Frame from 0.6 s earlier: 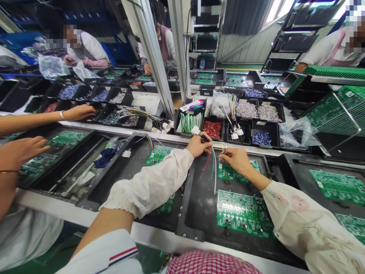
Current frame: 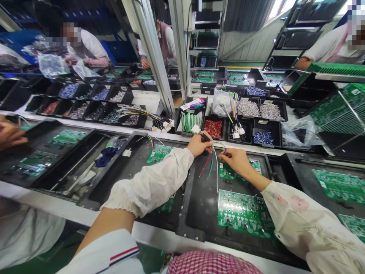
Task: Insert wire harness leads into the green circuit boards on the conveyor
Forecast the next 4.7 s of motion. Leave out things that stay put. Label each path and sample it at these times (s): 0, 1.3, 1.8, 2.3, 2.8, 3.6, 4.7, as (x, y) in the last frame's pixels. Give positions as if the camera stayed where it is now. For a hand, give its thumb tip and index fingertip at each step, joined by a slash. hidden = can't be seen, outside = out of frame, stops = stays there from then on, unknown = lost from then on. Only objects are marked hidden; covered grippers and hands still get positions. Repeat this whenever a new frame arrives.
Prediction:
left hand: (216, 143)/(210, 140) (216, 142)/(211, 140) (216, 142)/(211, 140) (218, 146)/(214, 144) (218, 146)/(214, 144) (217, 147)/(214, 144) (215, 149)/(214, 149)
right hand: (219, 156)/(220, 158) (232, 156)/(233, 157) (230, 159)/(234, 162) (221, 156)/(221, 157) (221, 156)/(221, 158) (221, 155)/(221, 157) (219, 158)/(223, 160)

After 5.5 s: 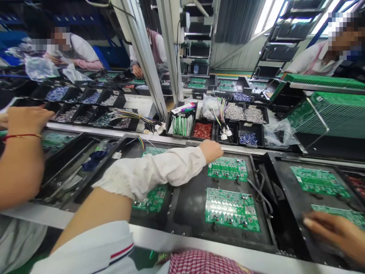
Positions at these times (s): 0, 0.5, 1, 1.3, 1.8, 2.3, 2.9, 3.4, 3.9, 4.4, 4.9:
multicolored wire harness with white plug: (178, 145) (166, 145) stops
black tray with two green circuit boards: (328, 203) (317, 201) (285, 199) (271, 195) (256, 193) stops
handful of small blue components: hidden hidden hidden hidden (247, 177) (237, 185) (242, 185) (243, 187) (250, 186) (252, 191) (254, 194)
right hand: (299, 210)/(305, 210) (276, 224)/(285, 233) (240, 214)/(252, 224) (220, 210)/(228, 220) (279, 192)/(276, 192) (250, 173)/(250, 175) (249, 177)/(246, 176) (259, 174)/(260, 176) (258, 177)/(256, 177) (269, 175)/(270, 177) (268, 176)/(268, 177)

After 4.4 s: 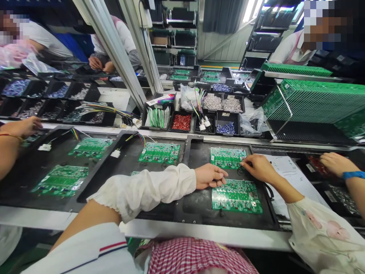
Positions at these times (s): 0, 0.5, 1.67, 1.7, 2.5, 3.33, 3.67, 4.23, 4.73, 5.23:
black tray with two green circuit boards: hidden hidden (344, 187) (344, 187) (344, 187) (344, 187) (344, 187) (344, 187) (319, 184) (302, 184)
handful of small blue components: (222, 178) (222, 180) (216, 200) (216, 200) (223, 203) hidden hidden hidden hidden hidden
left hand: (223, 175)/(226, 177) (225, 181)/(225, 180) (223, 204)/(220, 199) (223, 203)/(220, 199) (232, 203)/(227, 204) unknown
right hand: (241, 163)/(243, 165) (240, 164)/(241, 165) (228, 204)/(225, 206) (228, 205)/(225, 206) (239, 204)/(242, 209) (253, 202)/(251, 203) (254, 205)/(249, 205) (286, 208)/(282, 195) (291, 204)/(296, 206) (270, 203)/(277, 204)

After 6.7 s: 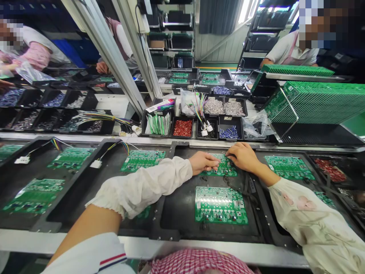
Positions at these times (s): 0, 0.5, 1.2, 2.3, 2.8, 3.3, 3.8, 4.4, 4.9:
multicolored wire harness with white plug: hidden hidden hidden hidden hidden hidden hidden (201, 112) (200, 158)
handful of small dark components: (216, 163) (217, 163) (215, 165) (221, 192) (222, 192) (221, 194) (224, 188) hidden hidden
left hand: (220, 164)/(219, 163) (220, 160)/(220, 165) (218, 166)/(218, 165) (221, 186)/(223, 192) (227, 199)/(226, 193) (228, 197)/(225, 194) (224, 174)/(221, 176) (206, 120)/(208, 122) (200, 152)/(199, 146)
right hand: (229, 156)/(227, 156) (222, 159)/(222, 158) (225, 154)/(228, 156) (237, 190)/(236, 190) (235, 190)/(236, 189) (235, 190)/(235, 190) (232, 194)/(232, 193) (237, 194)/(234, 195) (236, 196)/(235, 196)

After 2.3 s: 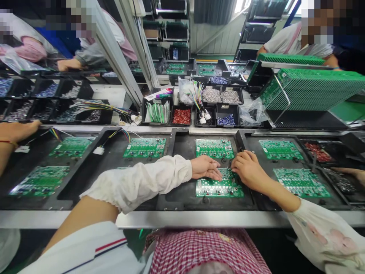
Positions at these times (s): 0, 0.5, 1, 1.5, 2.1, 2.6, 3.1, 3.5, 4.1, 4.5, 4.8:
multicolored wire harness with white plug: hidden hidden hidden hidden (199, 98) (200, 136) (199, 152) (198, 152) (190, 146) (181, 133) (182, 134)
left hand: (218, 165)/(221, 170) (224, 174)/(224, 170) (225, 172)/(223, 172) (222, 154)/(218, 156) (204, 107)/(206, 109) (199, 130)/(198, 126) (201, 147)/(201, 146) (201, 147)/(201, 146) (193, 143)/(193, 140) (184, 131)/(181, 130) (185, 133)/(183, 132)
right hand: (234, 168)/(233, 170) (231, 169)/(232, 169) (231, 169)/(232, 169) (228, 170)/(228, 170) (233, 171)/(230, 173) (232, 174)/(231, 174) (234, 175)/(233, 175) (233, 175)/(233, 175) (203, 161)/(206, 166) (197, 141)/(198, 142) (196, 141)/(198, 143)

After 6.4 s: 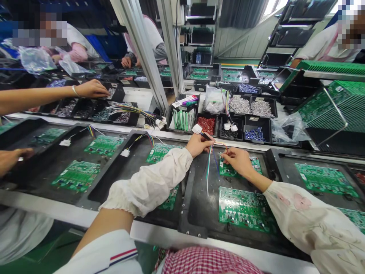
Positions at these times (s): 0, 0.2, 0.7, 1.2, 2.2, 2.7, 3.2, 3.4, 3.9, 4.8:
right hand: (221, 154)/(223, 157) (221, 155)/(223, 157) (218, 158)/(219, 162) (221, 153)/(221, 154) (229, 159)/(231, 163) (233, 152)/(235, 154) (232, 154)/(234, 157) (225, 163)/(229, 170) (221, 154)/(220, 155) (222, 159)/(224, 166)

